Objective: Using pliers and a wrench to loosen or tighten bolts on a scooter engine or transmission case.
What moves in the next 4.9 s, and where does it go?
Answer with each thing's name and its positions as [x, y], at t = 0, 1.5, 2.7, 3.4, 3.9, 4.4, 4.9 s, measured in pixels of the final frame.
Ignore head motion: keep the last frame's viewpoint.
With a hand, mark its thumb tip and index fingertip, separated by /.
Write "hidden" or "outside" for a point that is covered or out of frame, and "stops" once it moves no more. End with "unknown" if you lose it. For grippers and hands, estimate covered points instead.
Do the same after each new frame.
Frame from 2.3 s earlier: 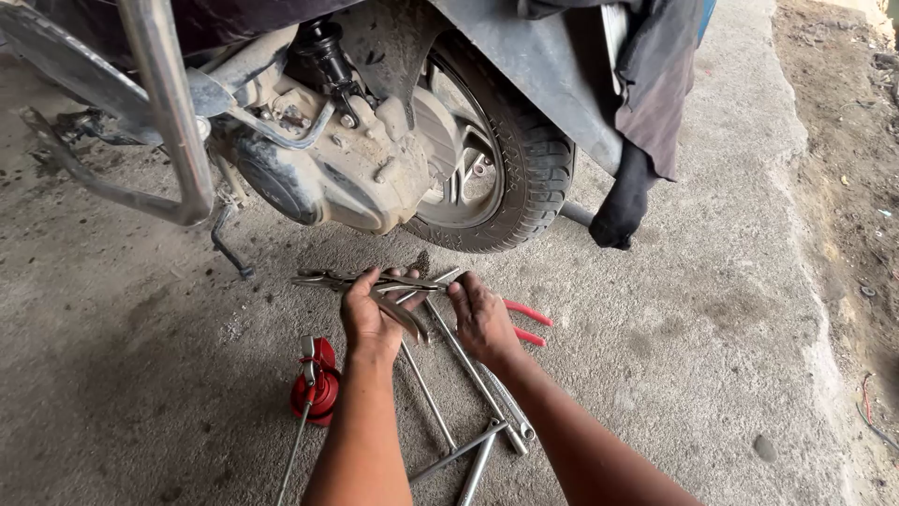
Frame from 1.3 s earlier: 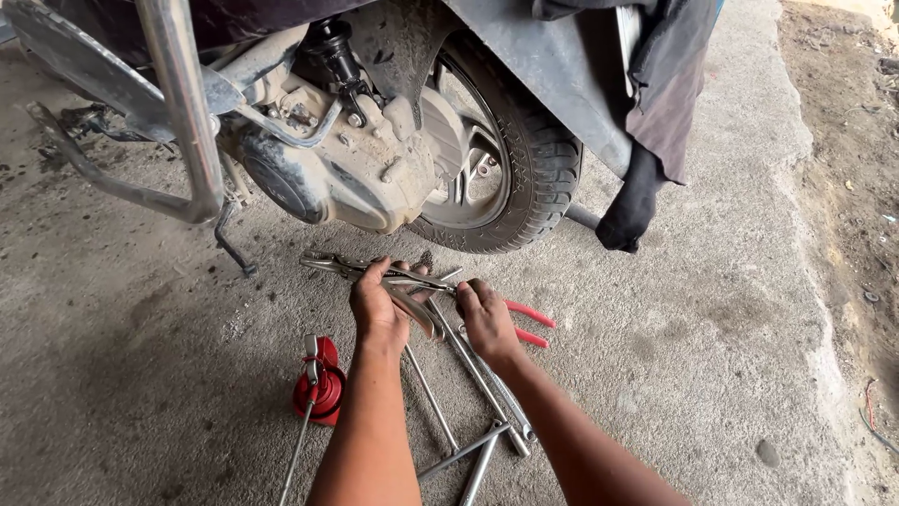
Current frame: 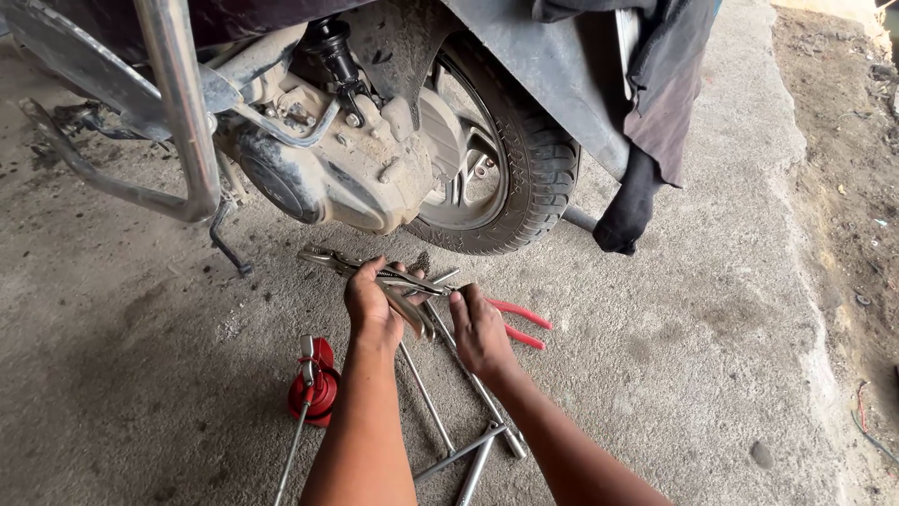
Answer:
silver locking pliers: [377, 275] [385, 279] [394, 325] [390, 320] [386, 299] [386, 304] [386, 297]
left hand: [378, 260]/[384, 261] [383, 260]/[386, 259] [419, 309]/[421, 305] [401, 334]/[410, 320] [387, 291]/[408, 298] [394, 294]/[404, 299] [393, 290]/[399, 292]
right hand: [465, 287]/[455, 308] [465, 295]/[458, 320] [441, 373]/[446, 403] [454, 345]/[458, 364] [449, 318]/[456, 331] [453, 322]/[455, 351] [456, 318]/[457, 347]

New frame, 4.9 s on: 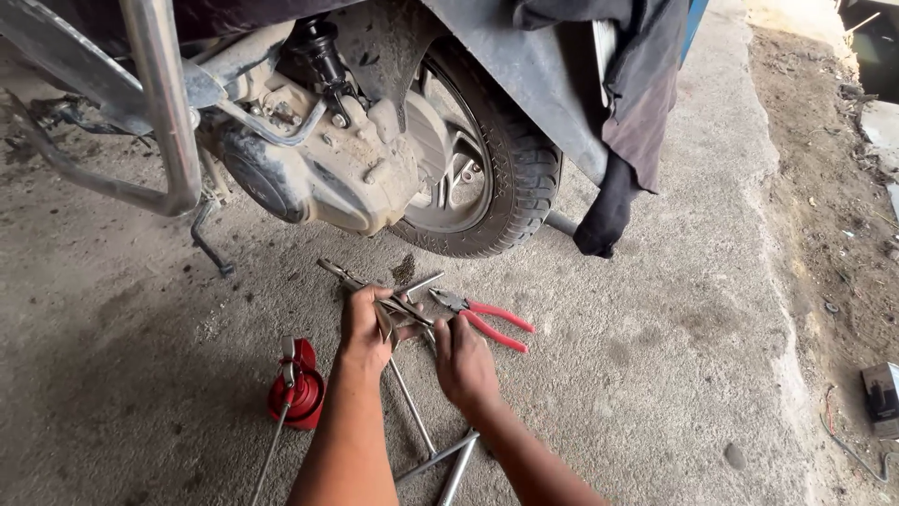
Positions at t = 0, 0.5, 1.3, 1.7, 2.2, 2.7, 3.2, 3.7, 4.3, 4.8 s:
silver locking pliers: [379, 297] [375, 297] [375, 297] [375, 295] [375, 290] [377, 291] [380, 292] [395, 320] [385, 314] [382, 319]
left hand: [386, 290]/[392, 292] [382, 289]/[389, 290] [371, 275]/[387, 281] [362, 271]/[394, 286] [366, 269]/[393, 281] [365, 267]/[398, 280] [403, 288]/[395, 278] [419, 323]/[421, 318] [404, 320]/[405, 323] [395, 320]/[401, 319]
right hand: [449, 318]/[450, 347] [441, 318]/[441, 347] [442, 312]/[436, 342] [442, 306]/[436, 341] [437, 308]/[438, 338] [438, 305]/[439, 332] [449, 320]/[436, 351] [438, 355]/[434, 387] [430, 346]/[428, 385] [435, 351]/[433, 372]

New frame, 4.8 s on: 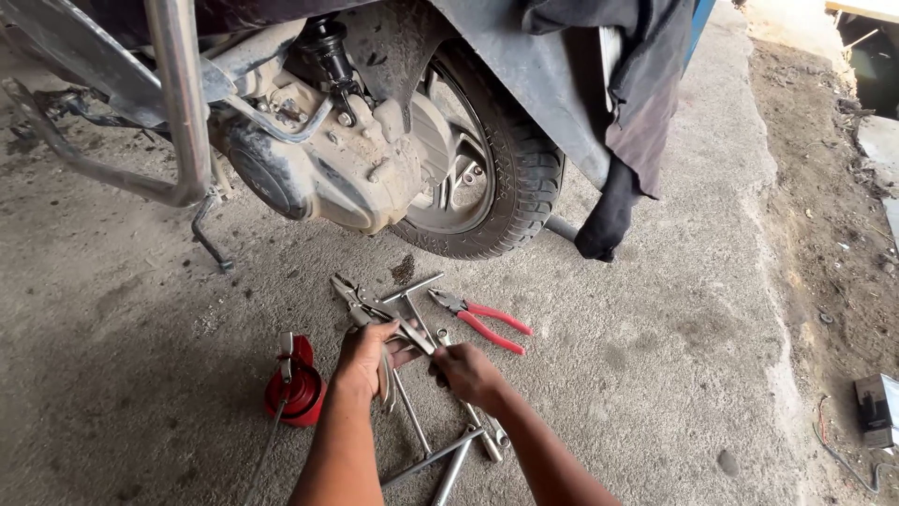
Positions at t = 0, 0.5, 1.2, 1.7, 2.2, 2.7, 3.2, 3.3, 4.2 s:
silver locking pliers: [385, 318] [383, 310] [413, 302] [410, 306] [433, 288] [430, 281] [429, 290] [434, 294] [410, 288]
left hand: [398, 319]/[404, 319] [393, 304]/[400, 305] [409, 258]/[409, 279] [411, 229]/[415, 229] [439, 217]/[438, 214] [404, 222]/[408, 220] [346, 233]/[350, 237] [405, 237]/[401, 240] [405, 213]/[409, 217]
right hand: [437, 351]/[434, 372] [437, 354]/[455, 350] [412, 341]/[396, 334] [411, 369]/[440, 333] [432, 336]/[438, 309] [419, 330]/[435, 302] [417, 335]/[439, 300] [418, 340]/[440, 307] [410, 343]/[439, 303]

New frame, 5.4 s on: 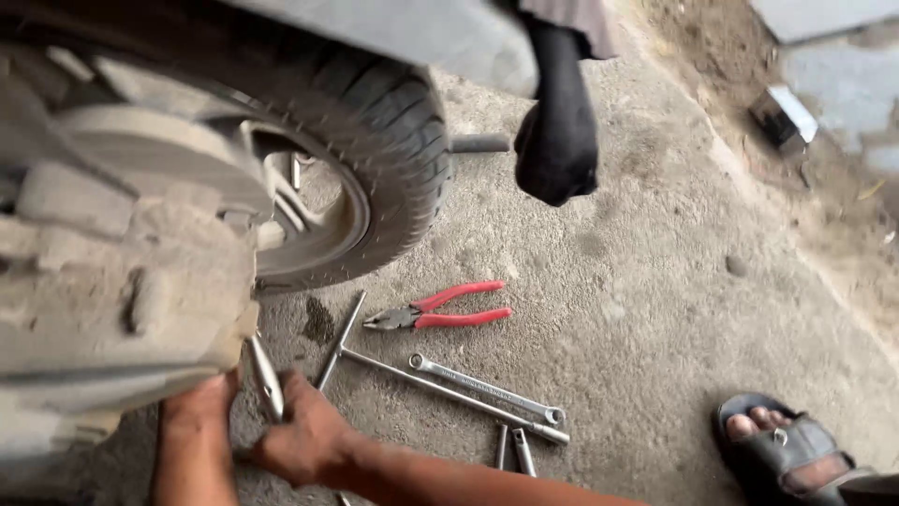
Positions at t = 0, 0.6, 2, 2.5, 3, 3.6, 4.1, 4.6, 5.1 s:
silver locking pliers: [264, 372] [236, 394] [274, 358] [239, 357] [238, 346] [214, 360] [226, 355] [237, 346] [237, 354]
left hand: [190, 310]/[211, 312] [142, 290]/[163, 267] [222, 278]/[235, 259] [240, 240]/[262, 226] [220, 300]/[246, 282] [199, 348]/[230, 327] [182, 379]/[215, 360] [174, 403]/[209, 383] [207, 281]/[240, 276]
right hand: [241, 433]/[263, 391] [287, 442]/[291, 418] [330, 457]/[329, 392] [277, 449]/[293, 392] [257, 428]/[283, 374] [225, 435]/[264, 361] [243, 434]/[272, 373] [246, 427]/[276, 373] [239, 433]/[276, 355]

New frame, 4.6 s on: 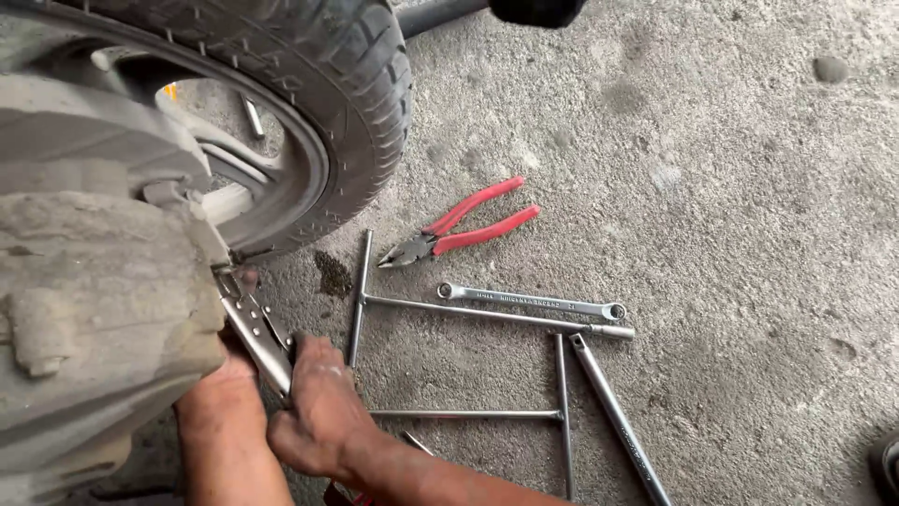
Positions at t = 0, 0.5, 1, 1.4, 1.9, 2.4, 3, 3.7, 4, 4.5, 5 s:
silver locking pliers: [256, 332] [253, 342] [243, 332] [245, 345] [272, 402] [245, 424] [257, 437] [245, 453] [256, 463] [260, 463] [276, 444]
double-ended ring wrench: [531, 301] [531, 301] [531, 301] [531, 301] [531, 301] [531, 301] [531, 301] [531, 301] [526, 342] [446, 387] [397, 363]
left hand: [217, 402]/[247, 373] [187, 275]/[227, 258] [192, 287]/[234, 272] [287, 346]/[283, 361] [290, 350]/[299, 373] [298, 396]/[305, 434] [306, 391]/[306, 441] [289, 403]/[275, 460] [303, 417]/[281, 446] [304, 466]/[264, 433] [314, 444]/[273, 428]
right hand: [289, 413]/[303, 350] [282, 421]/[296, 332] [274, 409]/[289, 359] [229, 416]/[269, 387] [279, 503]/[328, 428] outside/[288, 458] [382, 465]/[374, 438] [466, 399]/[456, 378] [536, 359]/[530, 347] [416, 472]/[426, 468] [283, 387]/[341, 404]

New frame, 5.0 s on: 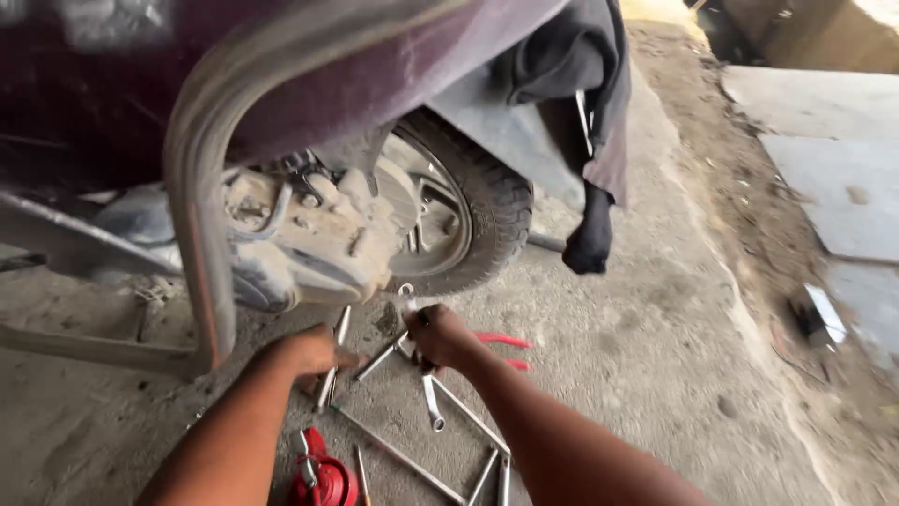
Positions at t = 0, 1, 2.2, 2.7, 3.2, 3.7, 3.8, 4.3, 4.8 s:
double-ended ring wrench: [423, 358] [376, 361] [358, 353] [375, 333] [367, 325] [355, 343] [364, 344] [370, 339] [363, 336]
left hand: [360, 365]/[330, 350] [363, 355]/[358, 354] [351, 356]/[352, 370] [353, 355]/[347, 370] [356, 358]/[357, 360] [348, 312]/[354, 352] [347, 310]/[347, 359] [352, 311]/[356, 356] [350, 315]/[351, 343]
right hand: [408, 314]/[415, 341] [395, 344]/[399, 337] [370, 306]/[370, 315] [380, 311]/[388, 311] [391, 283]/[379, 292] [375, 301]/[370, 307] [377, 306]/[375, 311] [389, 291]/[379, 304] [381, 290]/[378, 302]

